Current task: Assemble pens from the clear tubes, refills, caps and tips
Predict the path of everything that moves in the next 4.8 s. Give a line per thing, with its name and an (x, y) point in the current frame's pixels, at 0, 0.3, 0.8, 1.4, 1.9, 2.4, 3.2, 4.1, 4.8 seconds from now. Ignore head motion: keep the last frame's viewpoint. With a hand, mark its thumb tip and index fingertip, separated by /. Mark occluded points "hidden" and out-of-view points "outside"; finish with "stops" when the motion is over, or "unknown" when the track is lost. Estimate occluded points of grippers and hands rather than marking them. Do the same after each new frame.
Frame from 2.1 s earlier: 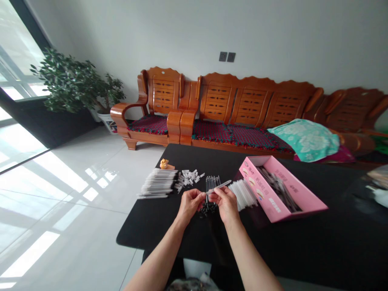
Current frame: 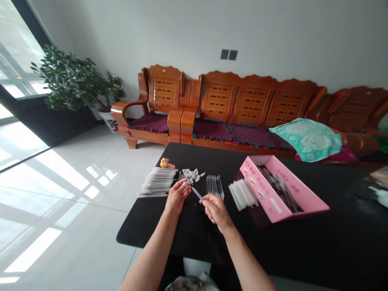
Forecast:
clear pen tube: (198, 194) (198, 196) (198, 195) (194, 193) (155, 183) hidden hidden hidden hidden
left hand: (187, 182)/(187, 180) (189, 182)/(188, 181) (192, 185)/(191, 186) (182, 181)/(181, 182) (146, 178)/(145, 179) (147, 179)/(145, 177) (186, 188)/(187, 186) (198, 193)/(199, 193) (197, 187)/(199, 183)
right hand: (203, 200)/(202, 203) (202, 201)/(200, 203) (201, 199)/(201, 204) (205, 194)/(201, 199) (213, 199)/(211, 200) (233, 198)/(232, 200) (230, 198)/(229, 199) (231, 197)/(230, 199) (229, 199)/(231, 196)

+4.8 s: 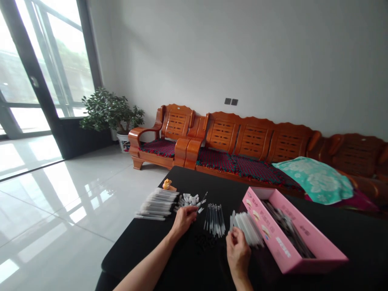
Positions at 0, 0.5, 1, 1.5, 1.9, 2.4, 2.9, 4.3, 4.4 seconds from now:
clear pen tube: (232, 222) (234, 203) (233, 203) (233, 205) (233, 205) (232, 207) (232, 208) stops
thin pen refill: (201, 201) (207, 203) (208, 207) (208, 210) (208, 210) (208, 211) (208, 211) hidden hidden
left hand: (196, 214)/(198, 210) (199, 210)/(201, 210) (200, 210)/(203, 211) (199, 213)/(204, 213) (200, 213)/(204, 214) (203, 212)/(202, 211) (202, 212)/(201, 214) (200, 212)/(206, 209) (200, 215)/(206, 214)
right hand: (230, 233)/(232, 230) (230, 204)/(230, 204) (230, 204)/(230, 202) (230, 206)/(230, 205) (229, 207)/(230, 205) (229, 208)/(229, 207) stops

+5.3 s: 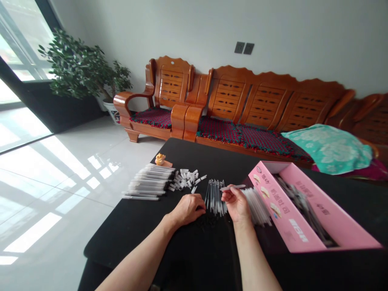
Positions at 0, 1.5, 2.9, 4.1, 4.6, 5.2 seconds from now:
clear pen tube: (233, 188) (221, 189) (220, 189) (221, 188) (224, 190) (218, 184)
small black pen tip: hidden (204, 194) (203, 191) (204, 194) (210, 199) hidden
left hand: (206, 212)/(206, 213) (206, 193)/(203, 194) (206, 193)/(203, 188) (207, 194)/(204, 196) (196, 184)/(196, 183) (193, 188)/(195, 186)
right hand: (231, 188)/(229, 186) (216, 191)/(215, 189) (216, 190)/(215, 190) (216, 190)/(215, 190) (220, 191)/(219, 191) (220, 189)/(215, 186)

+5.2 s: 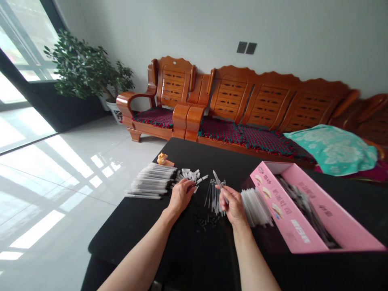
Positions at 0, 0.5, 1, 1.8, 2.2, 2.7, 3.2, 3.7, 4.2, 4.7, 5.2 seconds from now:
clear pen tube: (219, 184) (215, 185) (209, 187) (205, 191) (205, 190) (205, 190) (194, 182) (154, 172) hidden hidden hidden
left hand: (195, 188)/(197, 186) (198, 193)/(199, 189) (192, 182)/(194, 181) (196, 183)/(198, 182) (197, 182)/(198, 184) (199, 185)/(201, 186) (180, 174)/(182, 171) (140, 170)/(139, 168) (139, 172)/(138, 167) (191, 185)/(194, 183) (192, 188)/(195, 188)
right hand: (222, 189)/(217, 186) (220, 190)/(215, 187) (216, 194)/(213, 190) (213, 196)/(209, 192) (211, 195)/(208, 192) (215, 193)/(210, 198) (226, 185)/(221, 185) (226, 186)/(223, 186) (240, 185)/(235, 184) (247, 188)/(242, 189) (234, 198)/(236, 202)

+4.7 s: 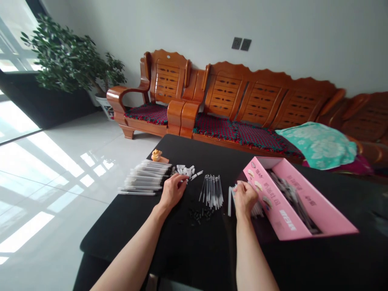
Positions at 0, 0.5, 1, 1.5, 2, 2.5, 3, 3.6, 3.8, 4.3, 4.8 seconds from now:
clear pen tube: (230, 201) (228, 200) (221, 188) (220, 188) (235, 180) (234, 181) (234, 181) (235, 181) (231, 181) (225, 183) (215, 183)
left hand: (186, 180)/(189, 179) (187, 184)/(190, 184) (201, 201)/(201, 197) (192, 189)/(191, 192) (189, 183)/(189, 186) (191, 185)/(192, 188) (191, 185)/(192, 188) (177, 176)/(180, 176) (180, 182)/(180, 184) (193, 184)/(191, 185) (196, 187)/(196, 186)
right hand: (240, 182)/(236, 184) (228, 192)/(229, 196) (222, 182)/(222, 187) (221, 181)/(221, 186) (238, 180)/(237, 181) (236, 180)/(236, 180) (235, 180)/(235, 180) (234, 181)/(236, 181) (232, 181)/(232, 180) (228, 182)/(228, 180) (219, 184)/(219, 181)

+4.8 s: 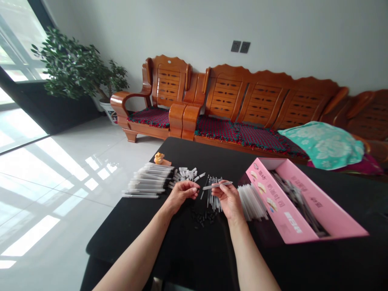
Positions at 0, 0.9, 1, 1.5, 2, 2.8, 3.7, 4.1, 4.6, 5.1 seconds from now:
clear pen tube: (218, 185) (215, 186) (215, 186) (215, 187) (215, 187) (215, 187) (214, 188) (218, 189) (217, 193) (216, 193)
small black pen tip: (199, 188) (199, 190) (199, 189) (199, 190) (199, 190) (200, 191) (200, 195) (208, 200) hidden hidden
left hand: (198, 189)/(199, 188) (200, 190)/(198, 190) (200, 189)/(198, 191) (201, 190)/(199, 187) (202, 192)/(198, 189) (202, 190)/(199, 194) (203, 194)/(200, 198) (191, 183)/(194, 179) (191, 187)/(194, 181) (195, 190)/(196, 183)
right hand: (221, 185)/(221, 183) (218, 186)/(219, 184) (218, 186)/(218, 184) (218, 184)/(219, 185) (217, 185)/(219, 185) (218, 185)/(218, 185) (218, 185)/(218, 186) (221, 183)/(220, 186) (218, 184)/(213, 186) (216, 185)/(211, 187)

